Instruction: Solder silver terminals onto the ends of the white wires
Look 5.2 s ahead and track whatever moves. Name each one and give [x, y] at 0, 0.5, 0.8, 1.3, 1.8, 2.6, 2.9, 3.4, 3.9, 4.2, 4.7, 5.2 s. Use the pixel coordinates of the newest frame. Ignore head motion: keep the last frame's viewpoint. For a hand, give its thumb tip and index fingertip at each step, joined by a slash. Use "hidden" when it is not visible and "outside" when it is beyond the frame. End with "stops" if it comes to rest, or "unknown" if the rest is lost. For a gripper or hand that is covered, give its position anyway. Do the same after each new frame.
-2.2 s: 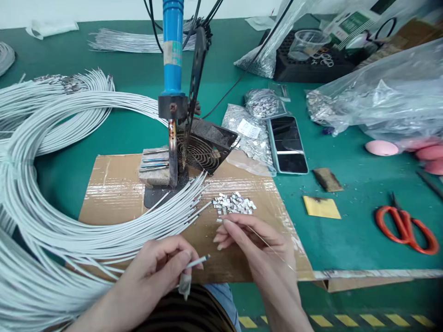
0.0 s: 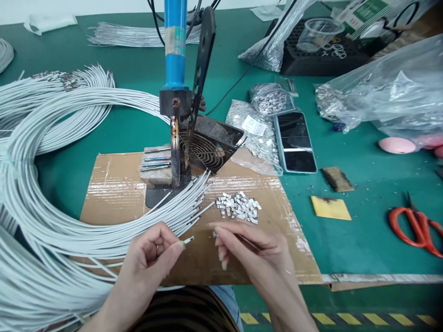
white wire: [186, 242] [186, 245] [184, 243] [171, 250] [170, 255] [182, 241] [165, 250] [164, 248] [164, 249] stops
small silver terminal: [215, 234] [201, 242] [193, 247] [195, 250] [199, 259] hidden hidden [195, 244] [198, 241] [192, 244] [202, 240] [199, 244]
thin solder wire: [253, 245] [238, 251] [236, 258] [236, 256] [241, 262] [226, 284] [231, 280] [241, 264] [245, 263] [238, 265] [248, 258] [238, 273]
left hand: [184, 237]/[174, 260] [184, 238]/[175, 260] [186, 239]/[178, 259] [184, 243]/[184, 260] [191, 248]/[185, 265] [186, 237]/[184, 249] [185, 234]/[184, 243] [191, 238]/[182, 243] [193, 239]/[181, 246] [194, 240]/[183, 249] [194, 245]/[181, 253] [194, 245]/[181, 251]
right hand: [215, 227]/[208, 228] [207, 235]/[196, 228] [194, 240]/[187, 239] [195, 242]/[185, 242] [189, 255]/[190, 263] [193, 250]/[186, 252] [196, 247]/[182, 241] [195, 241]/[188, 237] [200, 238]/[194, 234] [193, 242]/[185, 238] [203, 237]/[196, 239] [200, 247]/[188, 247]

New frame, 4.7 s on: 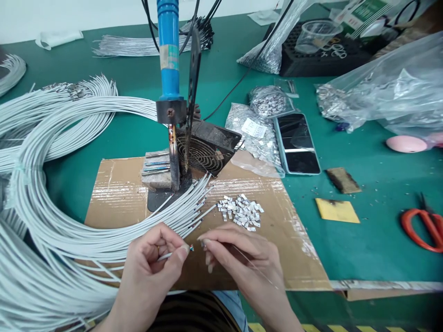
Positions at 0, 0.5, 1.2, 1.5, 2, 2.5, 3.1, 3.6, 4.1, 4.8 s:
white wire: [166, 256] [166, 255] [169, 252] [171, 254] [172, 254] [170, 253] [171, 251] [172, 248] [167, 235] [157, 211]
small silver terminal: [203, 243] [199, 247] [194, 253] [193, 253] [199, 247] [204, 242] [199, 241] [197, 242] [195, 225] [181, 198]
thin solder wire: [249, 262] [239, 277] [235, 260] [233, 259] [233, 285] [248, 267] [246, 265] [245, 262] [222, 232] [219, 235]
left hand: [195, 249]/[182, 257] [195, 249]/[182, 255] [190, 241]/[184, 251] [183, 241]/[185, 253] [195, 240]/[185, 253] [192, 242]/[186, 252] [195, 244]/[189, 249] [194, 242]/[189, 249] [184, 228]/[182, 234] [171, 202]/[171, 206]
right hand: [204, 241]/[197, 242] [201, 251]/[188, 250] [195, 242]/[190, 244] [194, 242]/[189, 243] [193, 255]/[184, 248] [206, 239]/[202, 239] [203, 238]/[197, 230] [200, 238]/[195, 230] [228, 225]/[212, 215] [195, 205]/[196, 219]

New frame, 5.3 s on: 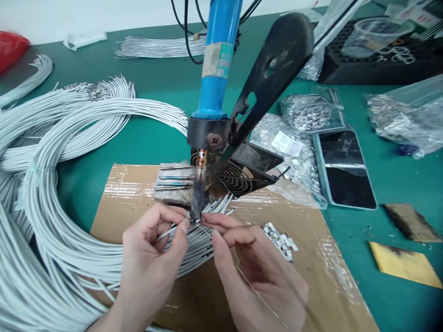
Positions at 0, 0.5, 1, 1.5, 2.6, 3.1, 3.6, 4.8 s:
right hand: [216, 232]/[217, 253] [216, 232]/[217, 252] [215, 234]/[216, 257] [213, 234]/[214, 254] [212, 233]/[215, 253] [211, 233]/[212, 252] [210, 232]/[211, 252] [206, 234]/[210, 248]

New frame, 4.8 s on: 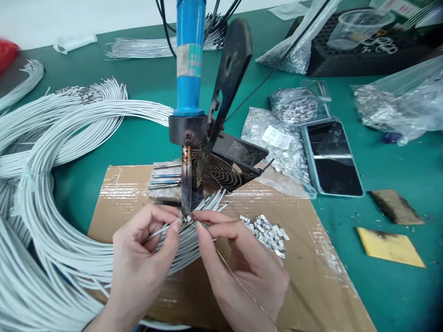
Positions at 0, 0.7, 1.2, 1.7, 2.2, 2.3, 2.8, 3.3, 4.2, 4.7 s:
white wire: [159, 232] [160, 232] [160, 232] [159, 232] [160, 232] [159, 232] [159, 232] [161, 239] [179, 310] [181, 328]
small silver terminal: [189, 218] [189, 219] [190, 218] [189, 219] [189, 220] [189, 220] [189, 220] [192, 225] [222, 311] [217, 317]
thin solder wire: [234, 276] [232, 275] [233, 275] [231, 273] [231, 276] [232, 276] [230, 276] [246, 280] [321, 301] outside
left hand: [178, 220]/[179, 227] [177, 219]/[177, 227] [177, 219]/[179, 227] [178, 220]/[179, 228] [178, 219]/[178, 228] [177, 219]/[178, 228] [177, 219]/[178, 228] [177, 226]/[179, 236] [199, 301]/[200, 316] [190, 311]/[195, 329]
right hand: [198, 228]/[201, 241] [199, 228]/[198, 239] [199, 229]/[198, 240] [199, 226]/[196, 237] [198, 225]/[194, 234] [199, 225]/[194, 234] [199, 226]/[195, 235] [213, 226]/[213, 230] [325, 269]/[282, 285] [217, 294]/[220, 325]

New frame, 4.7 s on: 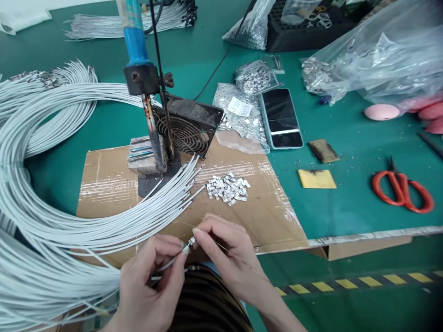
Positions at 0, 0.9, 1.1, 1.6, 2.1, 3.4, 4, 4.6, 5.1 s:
white wire: [170, 263] [177, 246] stops
small silver terminal: [192, 241] [200, 234] stops
thin solder wire: [223, 247] [266, 271] [267, 230] [246, 239] [235, 247] [234, 253] [224, 247] [232, 239] [230, 237]
white wire: hidden hidden hidden [180, 276] [180, 229] [168, 251] [180, 239] [184, 243] [171, 264]
small silver terminal: hidden hidden hidden hidden [194, 230] [194, 240] [220, 213] stops
left hand: [175, 249]/[179, 258] [139, 244]/[147, 239] [137, 242]/[148, 236] [184, 268]/[187, 265] [183, 224]/[183, 238] [185, 237]/[185, 249] [185, 235]/[177, 252] [186, 239]/[180, 257] [173, 255]/[164, 275]
right hand: [193, 228]/[198, 251] [218, 237]/[224, 269] [264, 208]/[234, 230] [212, 195]/[208, 199] [193, 225]/[188, 231] [193, 232]/[179, 239] [189, 234]/[184, 235] [212, 215]/[200, 229] [280, 194]/[268, 201]

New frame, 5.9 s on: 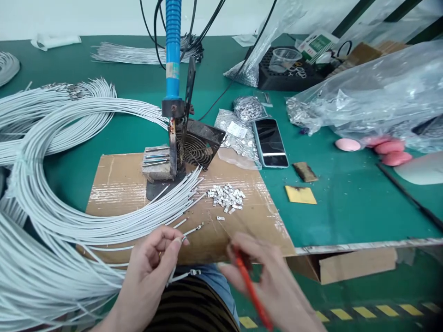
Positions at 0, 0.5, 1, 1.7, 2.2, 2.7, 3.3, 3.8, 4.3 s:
thin solder wire: [228, 235] [238, 283] [239, 284] [241, 284] hidden hidden [220, 252] [223, 245] [246, 263]
white wire: [181, 240] [182, 245] [182, 242] [181, 241] [182, 238] [179, 233] [178, 236] [183, 239] [169, 254]
red-handled scissors: [248, 281] [215, 278] [227, 262] [216, 272] [262, 245] [353, 201] stops
left hand: [182, 235]/[184, 246] [186, 240]/[185, 249] [184, 237]/[186, 242] [186, 235]/[186, 241] [182, 233]/[184, 240] [182, 227]/[177, 239] [183, 229]/[177, 250] [186, 234]/[177, 253] [190, 244]/[183, 256]
right hand: [213, 256]/[242, 274] [202, 265]/[223, 276] [211, 244]/[236, 269] [203, 259]/[223, 272] [246, 222]/[264, 248] unknown

